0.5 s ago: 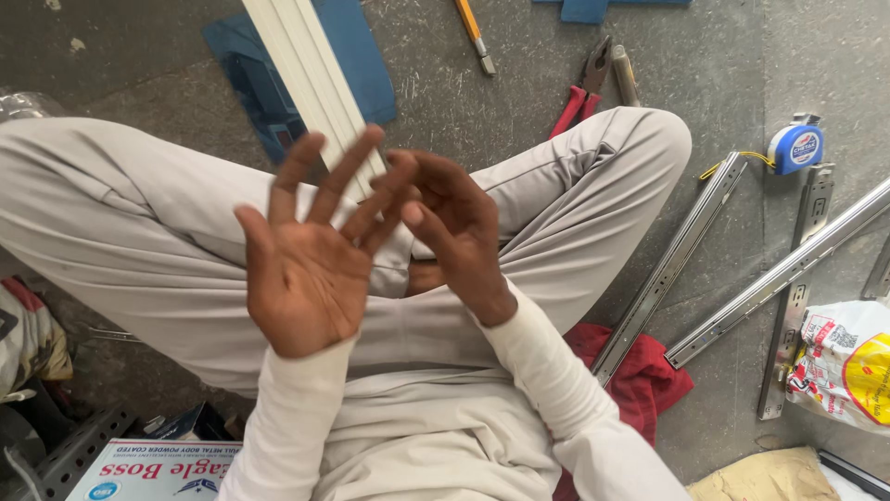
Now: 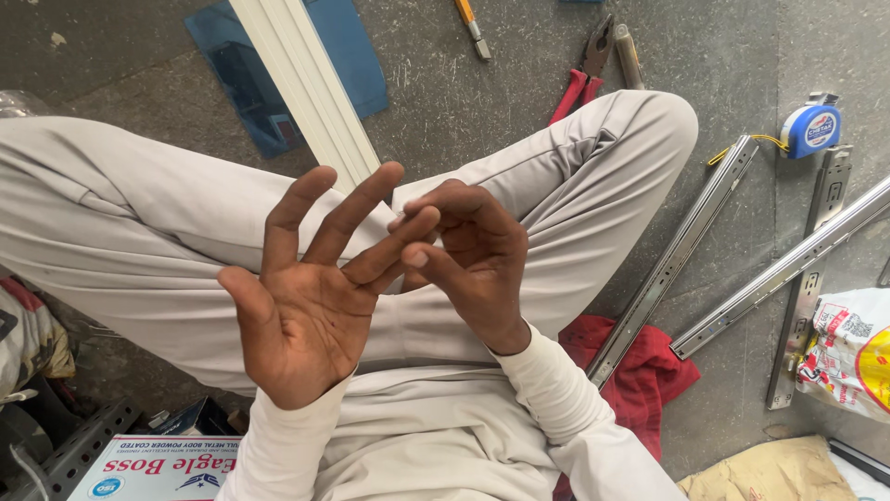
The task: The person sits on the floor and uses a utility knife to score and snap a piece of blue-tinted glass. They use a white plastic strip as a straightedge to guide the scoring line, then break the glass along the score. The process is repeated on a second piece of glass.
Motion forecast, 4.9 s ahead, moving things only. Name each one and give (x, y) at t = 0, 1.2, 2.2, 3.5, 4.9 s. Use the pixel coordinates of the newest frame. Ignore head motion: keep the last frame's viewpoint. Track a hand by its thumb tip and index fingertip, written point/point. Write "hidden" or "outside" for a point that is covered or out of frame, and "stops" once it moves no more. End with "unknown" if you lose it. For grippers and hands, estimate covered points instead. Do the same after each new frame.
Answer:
yellow-handled glass cutter: (467, 17) (467, 17) outside (523, 42) (515, 42)
left hand: (223, 271)/(322, 174) (413, 331)/(430, 324) (340, 139)/(271, 15) (324, 138)/(269, 13) (350, 133)/(295, 4)
right hand: (415, 245)/(422, 211) (508, 155)/(474, 98) (463, 30)/(471, 13) (462, 37)/(450, 11) (449, 38)/(438, 10)

